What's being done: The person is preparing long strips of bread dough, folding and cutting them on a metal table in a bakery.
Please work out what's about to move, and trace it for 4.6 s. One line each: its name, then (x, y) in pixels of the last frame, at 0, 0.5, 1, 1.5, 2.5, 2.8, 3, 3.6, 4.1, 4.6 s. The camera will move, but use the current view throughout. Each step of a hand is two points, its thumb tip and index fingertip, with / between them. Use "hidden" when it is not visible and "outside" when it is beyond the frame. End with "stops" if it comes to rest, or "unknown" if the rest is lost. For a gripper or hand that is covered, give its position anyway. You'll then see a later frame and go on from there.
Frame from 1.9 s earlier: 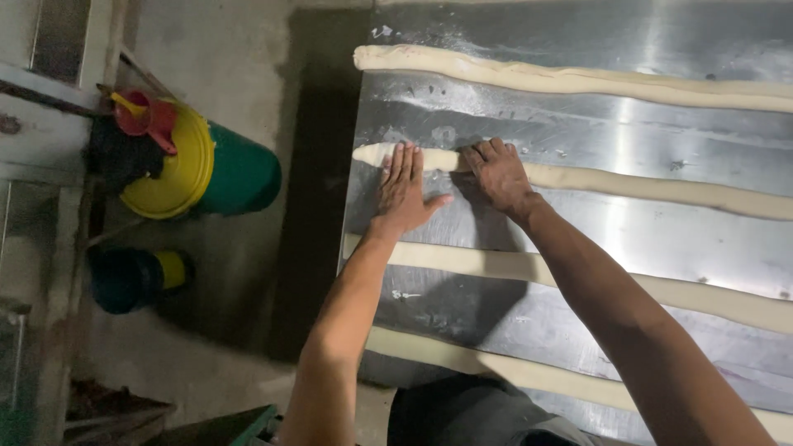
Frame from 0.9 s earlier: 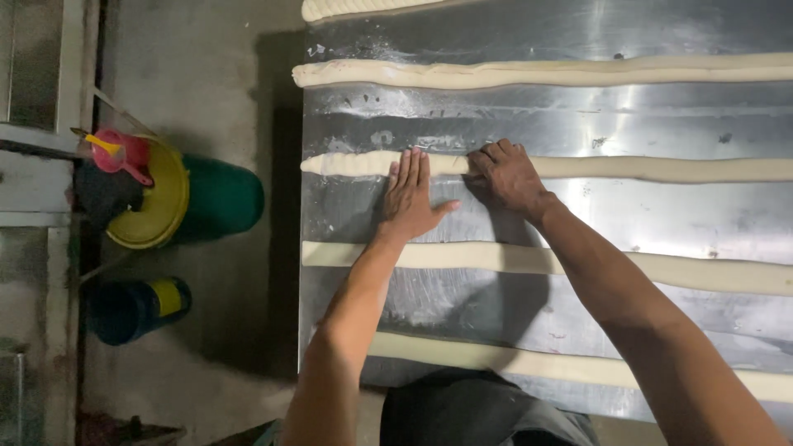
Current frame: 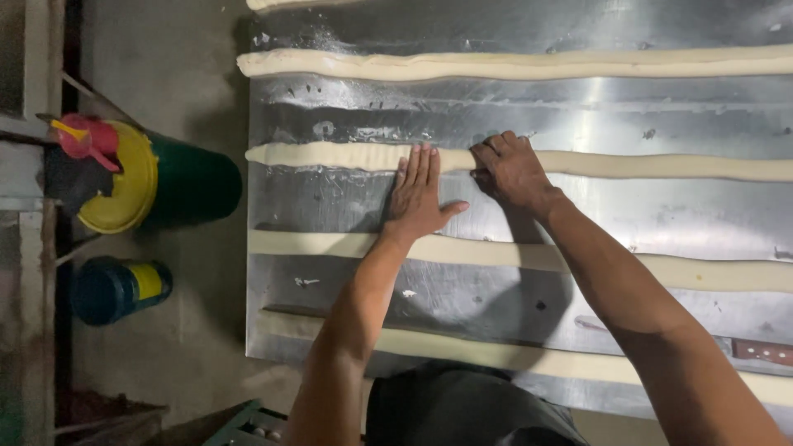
long dough strip: (545, 161) (499, 165) (541, 166) (611, 172) (626, 172) (670, 175) (777, 176) outside (784, 180) outside
left hand: (466, 201)/(427, 148) (509, 209)/(471, 150) (553, 209)/(513, 148) (626, 215)/(578, 154) (733, 231)/(685, 160) (775, 227)/(726, 154) outside/(750, 148) outside outside outside
right hand: (478, 180)/(475, 151) (518, 182)/(520, 156) (562, 184)/(564, 156) (630, 187)/(634, 160) (734, 191)/(742, 166) (776, 191)/(783, 167) outside outside outside outside

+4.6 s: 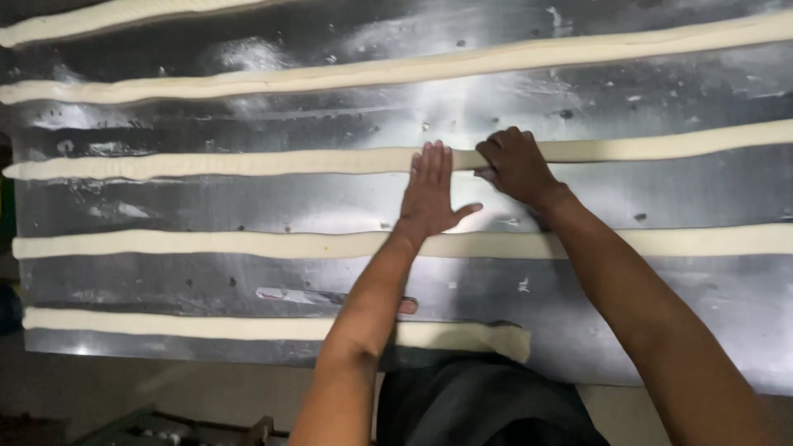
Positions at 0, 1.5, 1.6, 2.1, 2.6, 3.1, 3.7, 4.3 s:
long dough strip: (396, 160) (518, 161) (534, 156) (581, 155) (610, 153) (697, 153) (727, 148) outside
left hand: (480, 199)/(440, 144) (623, 203)/(578, 139) (636, 206)/(591, 140) (702, 200)/(641, 139) (746, 204)/(693, 137) outside/(758, 132) outside outside
right hand: (478, 177)/(479, 152) (614, 173)/(615, 146) (624, 173)/(624, 146) (671, 170)/(670, 143) (725, 171)/(725, 142) outside outside outside

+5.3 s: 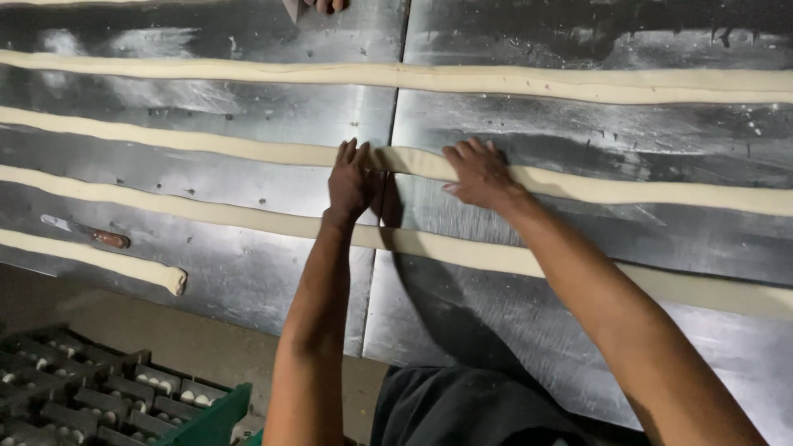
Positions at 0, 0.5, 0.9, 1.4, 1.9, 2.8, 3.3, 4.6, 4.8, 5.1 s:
long dough strip: (396, 159) (374, 166) (381, 167) (413, 176) (447, 174) (443, 172) (481, 179) (543, 183) (580, 188) (542, 181)
left hand: (381, 170)/(371, 141) (350, 172)/(355, 148) (376, 181)/(361, 146) (424, 205)/(392, 157) (464, 205)/(433, 155) (528, 220)/(489, 163) (571, 222)/(532, 164) (596, 202)/(603, 171) (592, 214)/(554, 164) (626, 231)/(584, 173)
right hand: (444, 190)/(446, 151) (390, 170)/(402, 161) (395, 180)/(408, 160) (456, 191)/(460, 165) (487, 195)/(488, 166) (552, 199)/(555, 174) (585, 202)/(587, 177) (648, 217)/(654, 175) (637, 210)/(639, 178) (651, 213)/(654, 183)

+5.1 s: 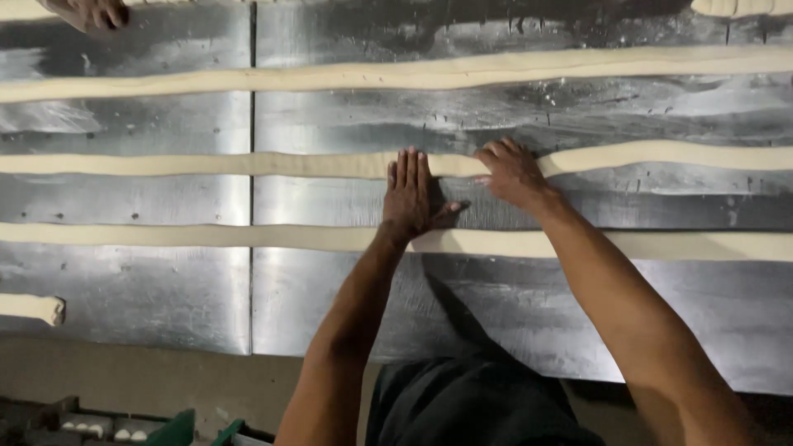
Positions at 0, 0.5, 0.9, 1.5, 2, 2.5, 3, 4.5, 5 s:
long dough strip: (382, 165) (412, 168) (441, 168) (471, 170) (503, 169) (541, 171) (554, 170) (681, 166) (717, 167)
left hand: (456, 201)/(418, 154) (493, 209)/(459, 156) (523, 205)/(481, 153) (565, 205)/(520, 152) (603, 206)/(560, 151) (642, 215)/(600, 155) (659, 213)/(615, 154) (767, 211)/(735, 149) outside/(779, 151)
right hand: (476, 183)/(475, 157) (494, 187)/(492, 163) (526, 185)/(528, 160) (561, 184)/(559, 157) (598, 189)/(593, 159) (636, 187)/(637, 153) (657, 185)/(661, 156) (777, 183)/(775, 153) outside

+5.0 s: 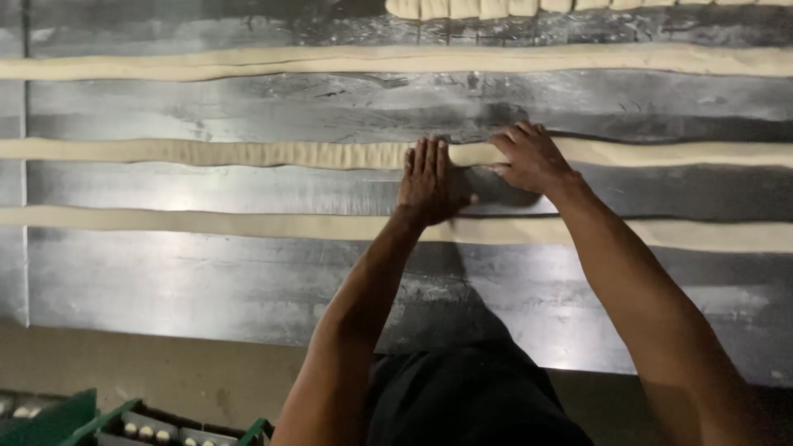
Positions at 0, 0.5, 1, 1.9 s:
long dough strip: (394, 156) (425, 155) (468, 157) (487, 155)
left hand: (471, 199)/(440, 142) (514, 203)/(480, 140) (559, 203)/(529, 143) (614, 195)/(603, 141)
right hand: (494, 171)/(491, 141) (532, 172)/(533, 141) (569, 171)/(573, 143) (613, 169)/(610, 143)

